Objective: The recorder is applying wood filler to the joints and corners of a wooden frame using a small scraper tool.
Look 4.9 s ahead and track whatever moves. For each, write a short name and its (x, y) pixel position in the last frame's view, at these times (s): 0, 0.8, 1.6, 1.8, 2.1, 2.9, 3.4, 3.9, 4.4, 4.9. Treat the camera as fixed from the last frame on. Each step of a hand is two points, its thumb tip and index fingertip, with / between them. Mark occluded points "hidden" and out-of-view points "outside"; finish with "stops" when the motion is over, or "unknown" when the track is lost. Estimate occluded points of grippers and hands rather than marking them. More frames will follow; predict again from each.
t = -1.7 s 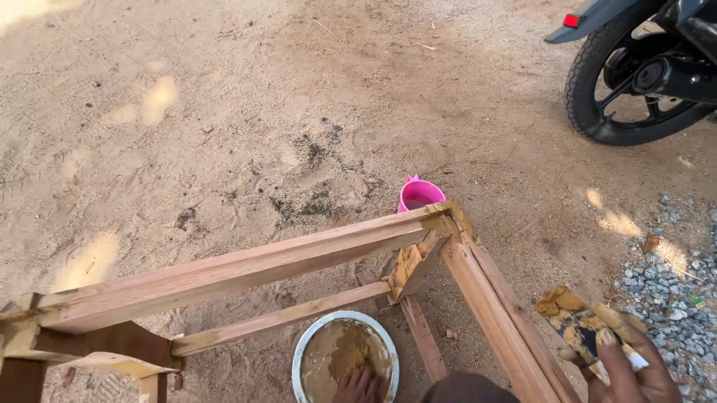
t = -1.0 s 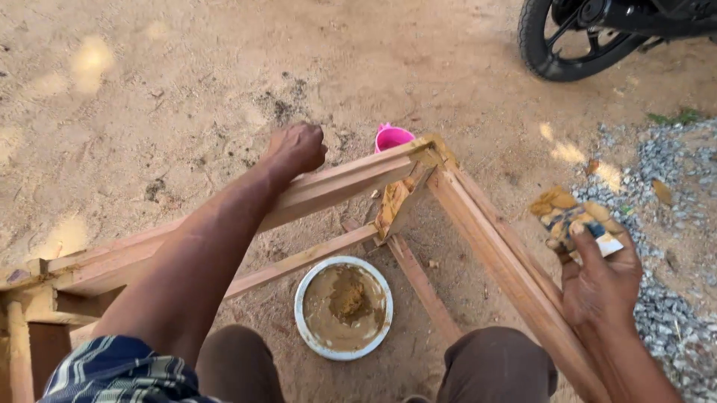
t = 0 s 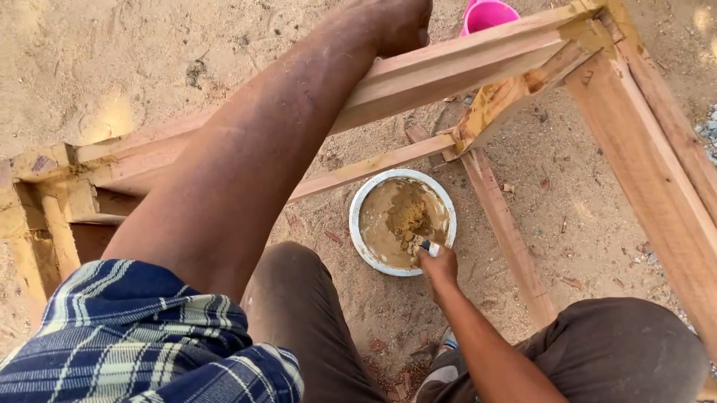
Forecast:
small blue and white scraper card: (423, 244) outside outside outside outside outside outside outside outside outside
left hand: (429, 20)/(426, 27) (441, 3)/(428, 6) outside/(413, 10) (433, 2)/(411, 15) outside outside outside/(411, 5) (426, 5)/(414, 5) (422, 7)/(407, 11) (433, 3)/(414, 10)
right hand: (420, 256)/(421, 250) outside outside outside outside outside (577, 8)/outside (574, 13)/outside (575, 10)/outside (577, 2)/outside

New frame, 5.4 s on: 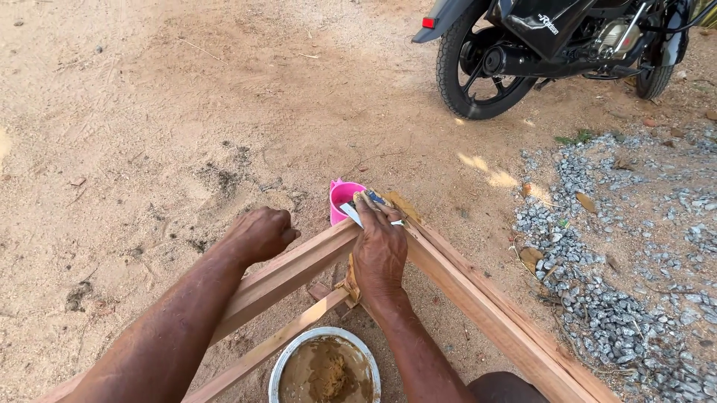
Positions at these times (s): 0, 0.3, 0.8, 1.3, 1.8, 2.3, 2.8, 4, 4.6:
small blue and white scraper card: (365, 206) (373, 180) (502, 217) (451, 220) (407, 232) (398, 230) (397, 230) (394, 224) (394, 224)
left hand: (297, 235)/(282, 239) (303, 225)/(283, 232) (331, 233)/(312, 232) (339, 290)/(312, 272) (336, 285)/(312, 266) (334, 288)/(310, 267) (333, 286)/(308, 267) (331, 282)/(308, 271) (328, 283)/(310, 270)
right hand: (365, 220)/(360, 197) (378, 193)/(375, 170) (502, 227)/(508, 217) (454, 232)/(454, 213) (427, 243)/(406, 229) (415, 243)/(397, 228) (409, 248)/(394, 230) (418, 236)/(394, 231) (418, 236)/(395, 229)

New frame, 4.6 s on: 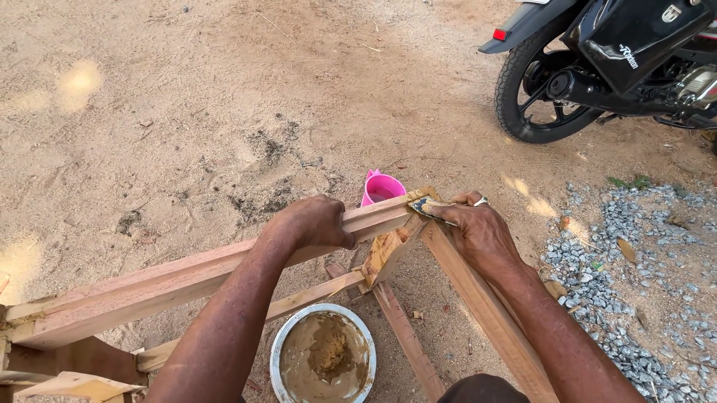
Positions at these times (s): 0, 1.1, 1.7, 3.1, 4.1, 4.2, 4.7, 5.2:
small blue and white scraper card: (427, 207) (422, 202) (439, 231) (433, 222) (437, 220) (442, 202) (469, 201) (446, 234)
right hand: (448, 224)/(427, 212) (445, 201)/(420, 202) (455, 241)/(437, 243) (461, 217)/(435, 221) (456, 224)/(444, 224) (449, 214)/(438, 209) (462, 217)/(457, 217) (458, 227)/(451, 233)

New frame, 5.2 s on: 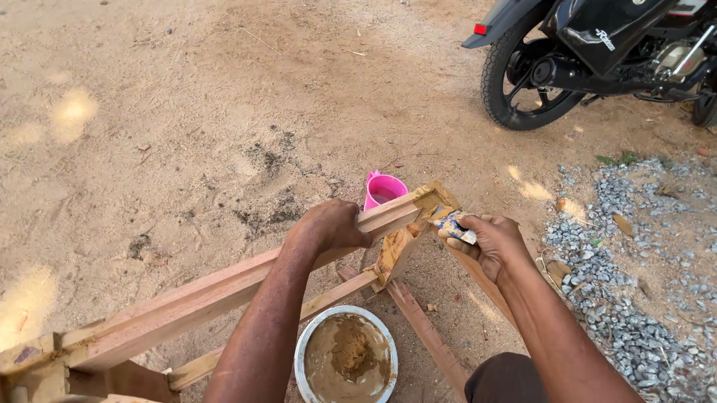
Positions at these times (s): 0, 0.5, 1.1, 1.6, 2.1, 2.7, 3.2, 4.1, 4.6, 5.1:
small blue and white scraper card: (451, 224) (441, 215) (436, 194) (405, 140) (441, 218) (443, 201) (495, 176) (439, 191) (429, 196) (423, 197)
left hand: (366, 249)/(351, 236) (370, 247)/(349, 231) (370, 248)/(351, 232) (368, 243)/(353, 229) (369, 246)/(351, 229) (369, 244)/(351, 230) (362, 241)/(344, 232) (367, 244)/(351, 226) (362, 245)/(353, 226) (361, 244)/(354, 216)
right hand: (463, 216)/(456, 223) (455, 209)/(452, 215) (445, 180)/(442, 187) (420, 138)/(425, 142) (452, 215)/(457, 220) (454, 192)/(457, 198) (502, 178)/(507, 163) (461, 180)/(433, 193) (437, 191)/(442, 191) (428, 185)/(441, 177)

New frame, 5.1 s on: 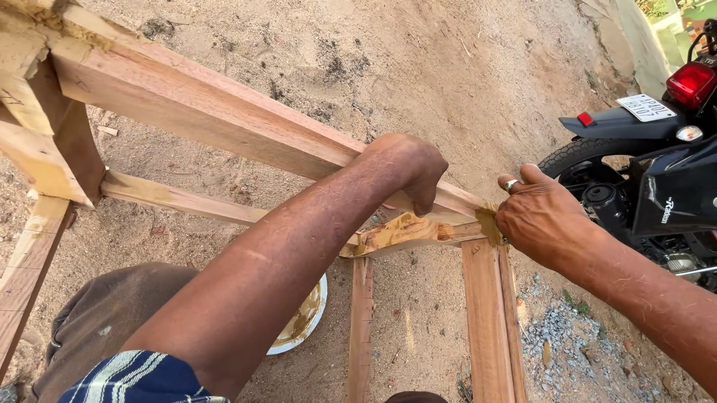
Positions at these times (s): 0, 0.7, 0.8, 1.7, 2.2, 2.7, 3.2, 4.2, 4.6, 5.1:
small blue and white scraper card: (497, 224) (591, 252) (580, 251) (605, 249) (528, 227) (511, 229) (519, 262) (527, 235) (531, 264) (576, 293)
left hand: (413, 215)/(423, 185) (411, 219)/(418, 198) (413, 220)/(411, 195) (414, 223)/(408, 197) (414, 220)/(408, 195) (414, 223)/(410, 195) (415, 220)/(409, 194) (423, 221)/(416, 192) (422, 217)/(416, 190) (415, 217)/(408, 190)
right hand: (515, 217)/(534, 221) (595, 267)/(596, 252) (584, 266)/(585, 253) (595, 268)/(593, 255) (527, 242)/(522, 228) (522, 247)/(510, 228) (529, 282)/(515, 268) (538, 255)/(525, 246) (544, 276)/(535, 264) (579, 305)/(588, 282)

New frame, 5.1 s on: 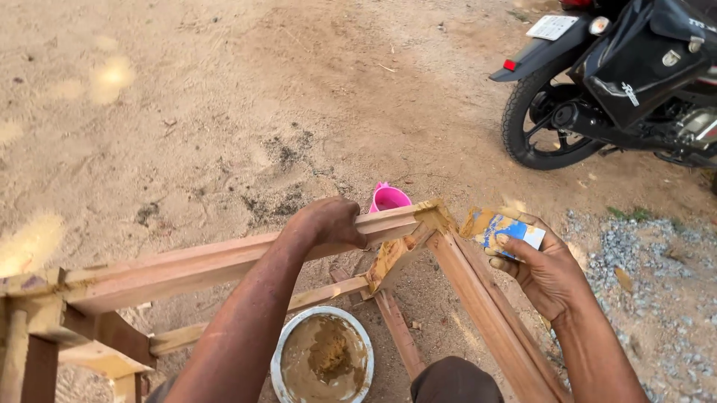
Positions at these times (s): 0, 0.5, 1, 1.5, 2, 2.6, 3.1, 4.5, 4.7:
small blue and white scraper card: (502, 232) (453, 266) (442, 260) (435, 284) (414, 286) (417, 285) (429, 272) (434, 238) (435, 234)
left hand: (362, 253)/(350, 235) (372, 252)/(357, 234) (369, 253)/(353, 237) (367, 251)/(350, 236) (366, 249)/(350, 233) (388, 252)/(381, 224) (448, 285)/(441, 274) (444, 262)/(441, 242) (448, 263)/(446, 242)
right hand: (506, 240)/(507, 218) (449, 282)/(453, 276) (440, 259)/(447, 254) (430, 284)/(435, 278) (420, 290)/(424, 283) (424, 281)/(420, 280) (431, 279)/(432, 278) (433, 287)/(416, 286) (429, 289)/(415, 288)

